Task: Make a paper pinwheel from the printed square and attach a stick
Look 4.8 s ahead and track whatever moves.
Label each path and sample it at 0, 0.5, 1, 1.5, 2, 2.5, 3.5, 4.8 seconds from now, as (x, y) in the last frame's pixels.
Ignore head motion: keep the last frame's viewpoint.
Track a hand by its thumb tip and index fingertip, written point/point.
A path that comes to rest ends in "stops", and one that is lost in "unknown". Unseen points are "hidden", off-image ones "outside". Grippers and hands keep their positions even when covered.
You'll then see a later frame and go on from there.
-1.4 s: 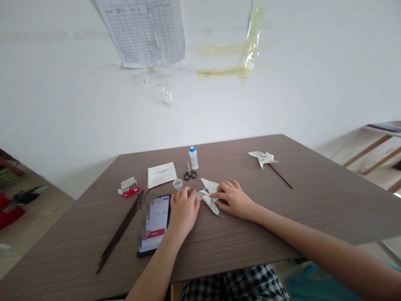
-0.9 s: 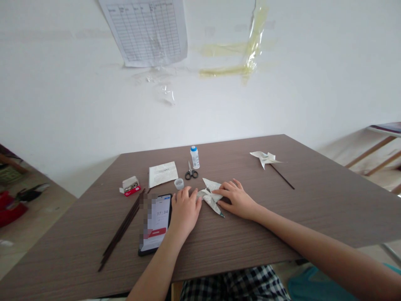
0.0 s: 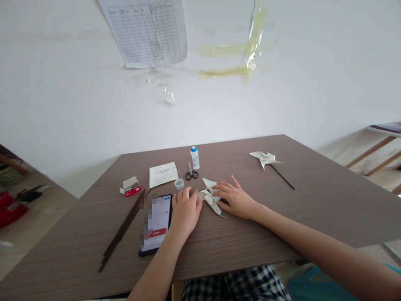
right hand: (217, 202)/(210, 199) (217, 203)/(209, 198) (217, 203)/(210, 198) (214, 203)/(211, 198) (216, 201)/(211, 197) (216, 200)/(212, 196) (213, 205)/(210, 197) (225, 197)/(219, 194)

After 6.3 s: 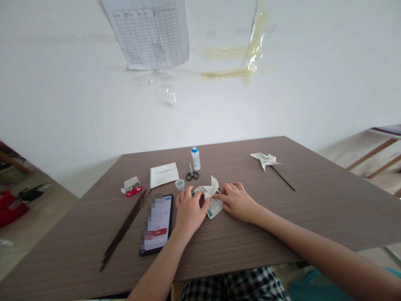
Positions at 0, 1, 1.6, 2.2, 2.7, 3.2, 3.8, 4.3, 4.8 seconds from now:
glue bottle with blue top: (195, 158) (195, 158) (195, 158) (199, 157) (215, 164) (214, 173) (213, 183) (227, 172) (222, 168)
left hand: (204, 198)/(203, 195) (205, 202)/(210, 199) (205, 207)/(209, 201) (204, 208)/(210, 201) (205, 211)/(210, 201) stops
right hand: (222, 201)/(211, 197) (225, 189)/(220, 191) (202, 169)/(195, 165) (207, 167)/(193, 157) (216, 170)/(211, 158) unknown

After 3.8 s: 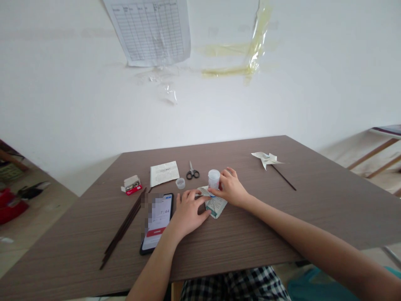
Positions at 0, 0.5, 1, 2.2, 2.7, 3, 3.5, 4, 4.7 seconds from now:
glue bottle with blue top: (214, 182) (228, 171) (222, 167) (198, 156) stops
right hand: (207, 189)/(214, 187) (220, 176)/(217, 164) (228, 174)/(214, 165) (204, 163)/(192, 157) (204, 165)/(190, 159) (212, 168)/(201, 163) (222, 209)/(217, 208) (219, 212)/(215, 208) (217, 210)/(215, 206)

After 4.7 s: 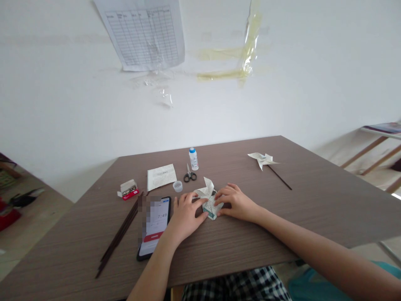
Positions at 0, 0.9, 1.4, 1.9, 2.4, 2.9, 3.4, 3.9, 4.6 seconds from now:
right hand: (215, 213)/(213, 208) (221, 197)/(211, 201) (217, 199)/(215, 203) (219, 195)/(212, 190) (218, 197)/(211, 198) (218, 198)/(212, 198) (217, 198)/(211, 198) (216, 201)/(211, 199) (215, 202)/(208, 198)

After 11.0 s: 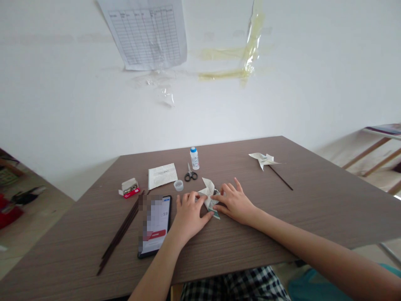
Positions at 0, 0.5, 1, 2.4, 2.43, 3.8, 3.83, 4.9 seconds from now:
right hand: (212, 206)/(209, 198) (213, 209)/(209, 198) (214, 210)/(209, 199) (213, 208)/(208, 196) (213, 208)/(208, 196) (213, 209)/(208, 196) (213, 208)/(208, 196) (222, 194)/(213, 193)

